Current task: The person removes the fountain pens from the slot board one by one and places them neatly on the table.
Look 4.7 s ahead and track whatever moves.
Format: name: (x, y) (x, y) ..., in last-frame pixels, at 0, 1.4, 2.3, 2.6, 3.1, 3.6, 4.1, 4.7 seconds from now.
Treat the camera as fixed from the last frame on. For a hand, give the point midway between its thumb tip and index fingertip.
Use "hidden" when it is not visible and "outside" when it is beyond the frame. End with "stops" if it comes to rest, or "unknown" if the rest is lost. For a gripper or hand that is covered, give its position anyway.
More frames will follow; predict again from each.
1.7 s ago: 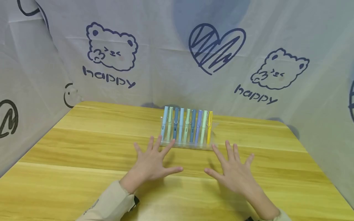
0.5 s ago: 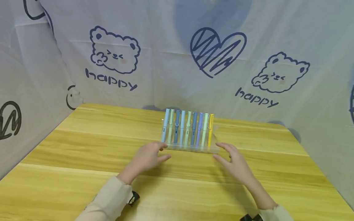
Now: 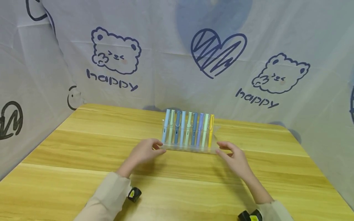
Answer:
yellow fountain pen: (211, 131) (211, 131) (211, 131) (211, 131) (211, 130) (211, 131) (213, 129) (220, 123)
left hand: (164, 146) (159, 140) stops
right hand: (213, 144) (213, 135) (211, 129) (210, 128) (209, 128) (209, 128) (211, 124) (218, 119)

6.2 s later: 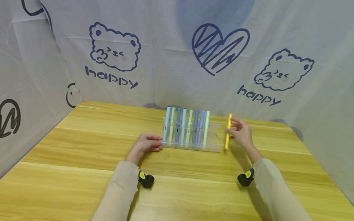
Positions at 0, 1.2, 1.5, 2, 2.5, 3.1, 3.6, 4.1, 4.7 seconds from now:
yellow fountain pen: (228, 131) (220, 140) (220, 140) (221, 141) (221, 140) (221, 143) stops
right hand: (224, 124) (216, 132) (216, 133) (215, 133) (218, 131) (220, 127) (216, 126) (208, 126) (205, 126)

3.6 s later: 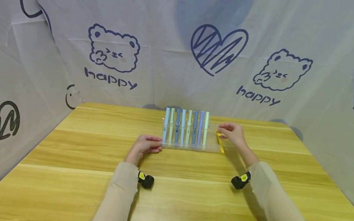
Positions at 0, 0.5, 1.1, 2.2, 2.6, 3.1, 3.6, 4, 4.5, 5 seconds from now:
pale green fountain pen: (206, 129) (206, 129) (206, 129) (206, 128) (209, 125) (212, 124) (217, 125) (222, 127) (226, 131) (226, 138)
right hand: (215, 126) (208, 127) (204, 127) (204, 126) (207, 122) (211, 120) (215, 121) (220, 123) (223, 126) (224, 132)

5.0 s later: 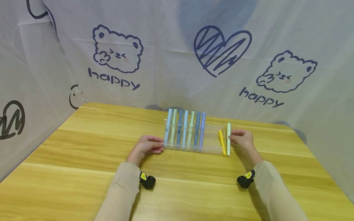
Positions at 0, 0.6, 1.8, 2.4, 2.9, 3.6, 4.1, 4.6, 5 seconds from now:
right hand: (226, 133) (224, 135) (225, 131) (219, 129) (210, 129) (203, 130) stops

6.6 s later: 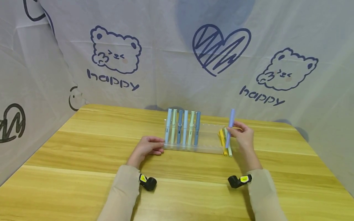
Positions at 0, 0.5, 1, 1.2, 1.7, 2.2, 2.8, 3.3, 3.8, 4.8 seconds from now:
lavender fountain pen: (230, 128) (235, 134) (235, 140) (234, 142) (233, 143) stops
right hand: (224, 124) (230, 128) (230, 134) (229, 135) (228, 136) (228, 137) (229, 134) (228, 131) (220, 129) (198, 126)

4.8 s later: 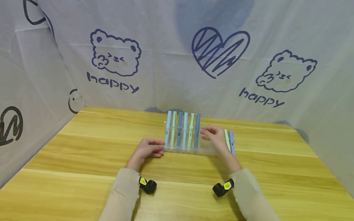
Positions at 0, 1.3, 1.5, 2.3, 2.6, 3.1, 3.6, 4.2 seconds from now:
steel blue fountain pen: (197, 131) (198, 130) (198, 130) (202, 129) (206, 128) (216, 126) (223, 126) (230, 128)
right hand: (198, 128) (194, 131) (194, 130) (199, 128) (203, 125) (212, 122) (219, 121) (225, 123)

